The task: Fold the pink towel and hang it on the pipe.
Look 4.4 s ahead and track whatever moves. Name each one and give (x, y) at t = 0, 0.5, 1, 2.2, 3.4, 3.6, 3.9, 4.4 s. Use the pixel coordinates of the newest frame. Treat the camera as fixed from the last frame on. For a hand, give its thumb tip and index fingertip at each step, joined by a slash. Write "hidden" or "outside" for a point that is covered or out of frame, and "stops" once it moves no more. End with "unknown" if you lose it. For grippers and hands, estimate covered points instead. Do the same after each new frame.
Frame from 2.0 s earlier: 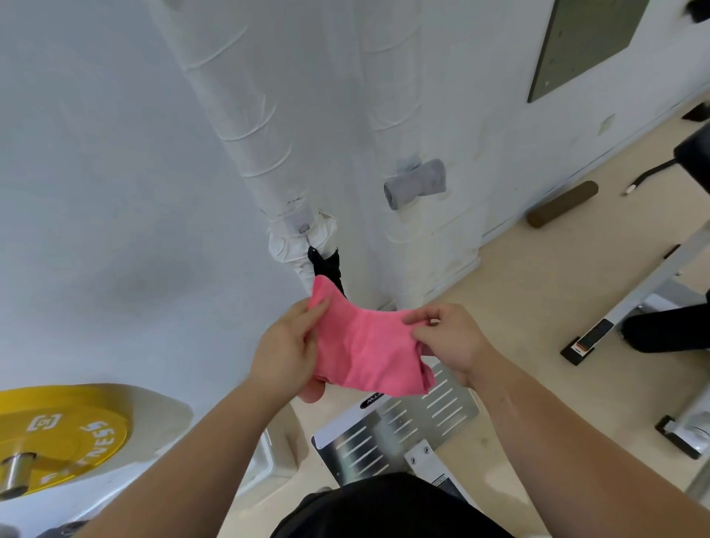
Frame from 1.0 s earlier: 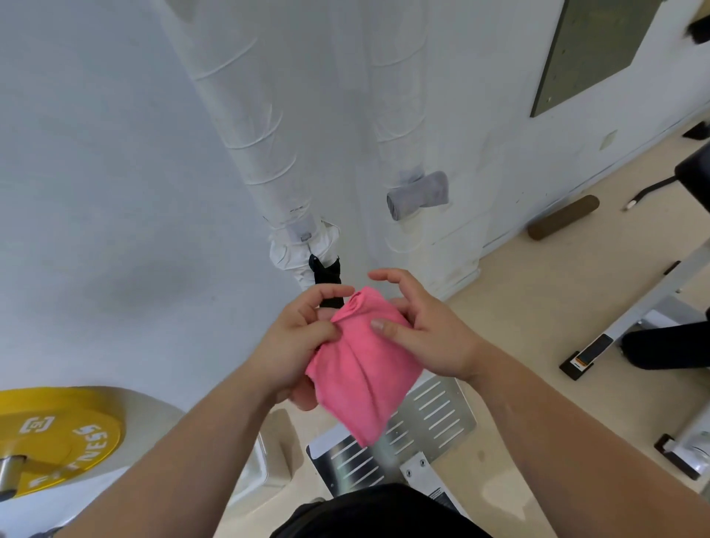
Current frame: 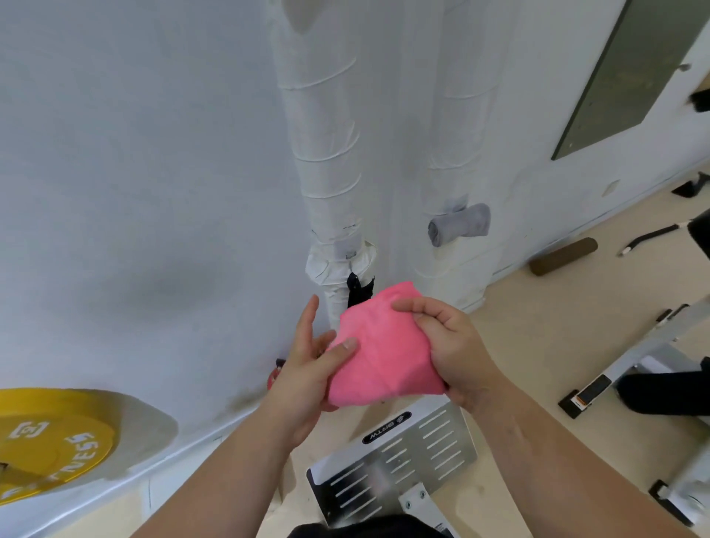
pink towel: (384, 349) (286, 302) (296, 235) outside hidden hidden hidden hidden
left hand: (364, 340)/(326, 294) (287, 339)/(293, 285) (297, 261)/(300, 239) outside unknown
right hand: (415, 316)/(392, 311) (325, 316)/(310, 290) (338, 270)/(321, 226) outside unknown

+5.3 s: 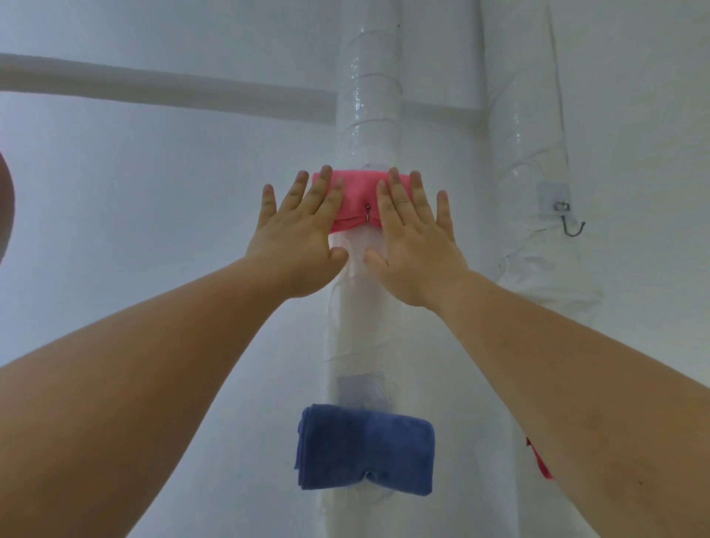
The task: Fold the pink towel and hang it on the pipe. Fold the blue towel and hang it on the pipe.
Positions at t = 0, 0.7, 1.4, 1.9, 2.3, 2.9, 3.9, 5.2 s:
pink towel: (362, 199) (248, 215) hidden hidden hidden hidden hidden hidden
left hand: (341, 241)/(336, 174) (205, 520)/(255, 412) unknown
right hand: (366, 244)/(386, 180) (221, 506)/(298, 426) unknown

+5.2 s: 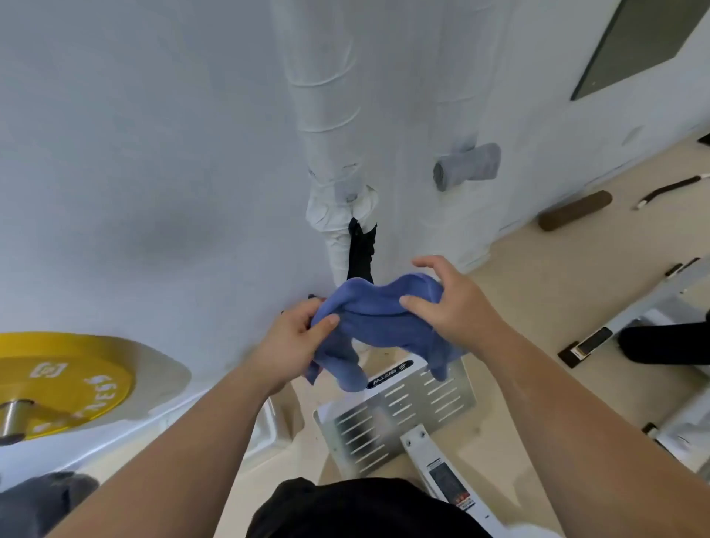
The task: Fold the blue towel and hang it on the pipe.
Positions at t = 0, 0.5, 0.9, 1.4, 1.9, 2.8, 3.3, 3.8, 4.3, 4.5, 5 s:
blue yoga towel: (379, 322) (342, 319) (357, 300) (340, 324) (351, 333) (355, 327) (342, 345) (347, 321) (329, 307) (317, 275) (341, 263)
left hand: (334, 315)/(332, 327) (316, 311)/(303, 313) (284, 286)/(292, 277) (338, 275)/(348, 289) (348, 301)/(337, 304) (330, 280)/(330, 263) (336, 285)/(342, 269) (334, 265)/(340, 247) (297, 239)/(312, 230) (261, 206)/(279, 198) (240, 202)/(252, 192)
right hand: (405, 297)/(406, 270) (379, 262)/(371, 275) (390, 282)/(397, 272) (372, 285)/(362, 271) (392, 273)/(386, 276) (353, 275)/(345, 284) (348, 283)/(361, 290) (352, 260)/(366, 273) (355, 286)/(377, 288) (389, 318)/(414, 311) (440, 222)/(459, 240)

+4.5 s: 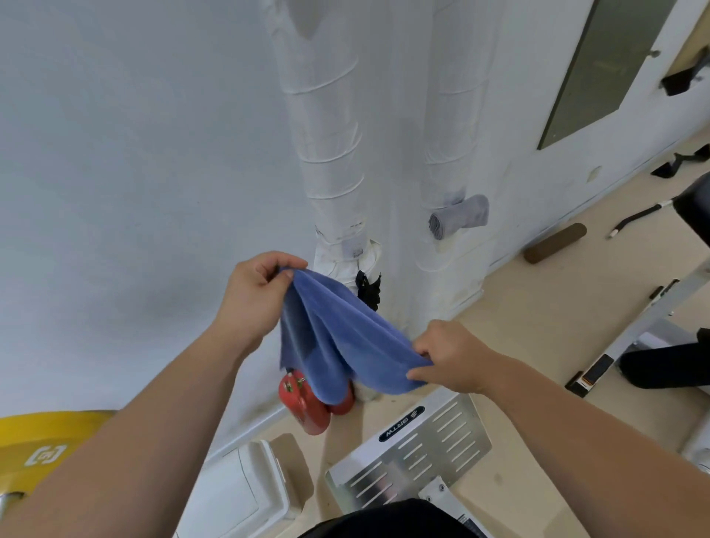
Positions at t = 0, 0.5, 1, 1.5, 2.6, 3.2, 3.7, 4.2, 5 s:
blue yoga towel: (344, 335) (366, 321) (385, 312) (376, 369) (380, 383) (361, 357) (382, 315) (428, 333) (402, 322)
left hand: (286, 273)/(304, 265) (264, 269)/(276, 259) (272, 283)/(298, 278) (353, 320)/(371, 304) (368, 331)/(376, 315) (326, 294)/(346, 289) (319, 270)/(341, 254) (393, 294)/(416, 264) (380, 268)/(426, 269)
right hand: (412, 370)/(438, 363) (453, 277)/(474, 292) (494, 278)/(480, 277) (403, 320)/(384, 312) (380, 341)/(393, 336) (405, 348)/(412, 343) (422, 275)/(431, 273) (454, 264)/(442, 277) (422, 301)/(421, 281)

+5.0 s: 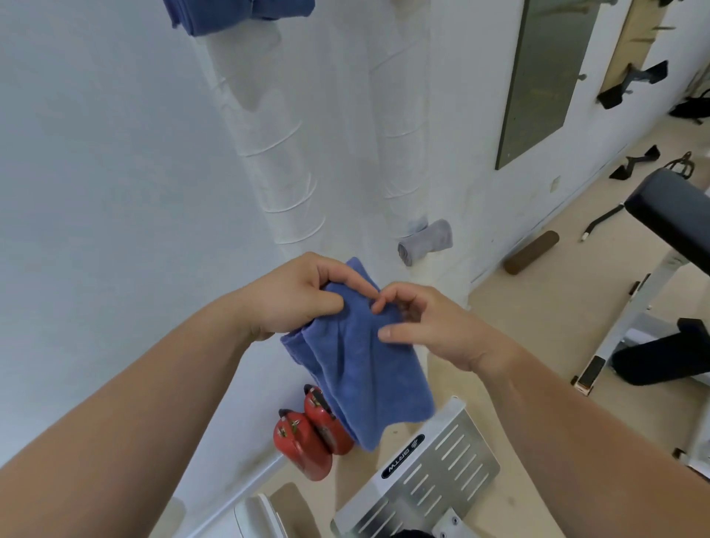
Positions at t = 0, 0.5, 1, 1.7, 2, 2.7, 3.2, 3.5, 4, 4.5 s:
blue yoga towel: (361, 355) (300, 353) (322, 386) (359, 390) (352, 370) (361, 396) (288, 378) (271, 362) (350, 248) (483, 107)
left hand: (334, 307)/(374, 303) (228, 318)/(275, 293) (235, 381)/(260, 347) (330, 394)/(354, 348) (359, 373)/(354, 332) (324, 360)/(327, 329) (248, 377)/(241, 333) (241, 359)/(204, 315) (344, 287)/(323, 232) (469, 120)/(467, 103)
right hand: (380, 332)/(375, 314) (380, 383)/(358, 377) (396, 410)/(391, 395) (365, 374)/(354, 349) (367, 357)/(360, 313) (369, 339)/(356, 313) (312, 319)/(299, 290) (295, 325)/(281, 287) (372, 267)/(352, 217) (499, 106)/(497, 89)

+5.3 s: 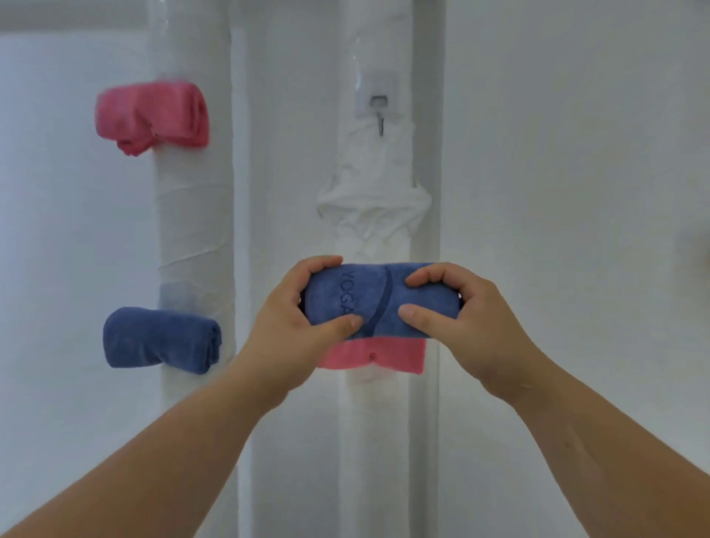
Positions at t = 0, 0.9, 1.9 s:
blue yoga towel: (380, 300) (382, 94) (381, 108)
left hand: (355, 321)/(342, 262) (365, 107)/(357, 71) (362, 127)/(368, 79)
right hand: (404, 310)/(408, 288) (400, 102)/(405, 79) (397, 126)/(403, 75)

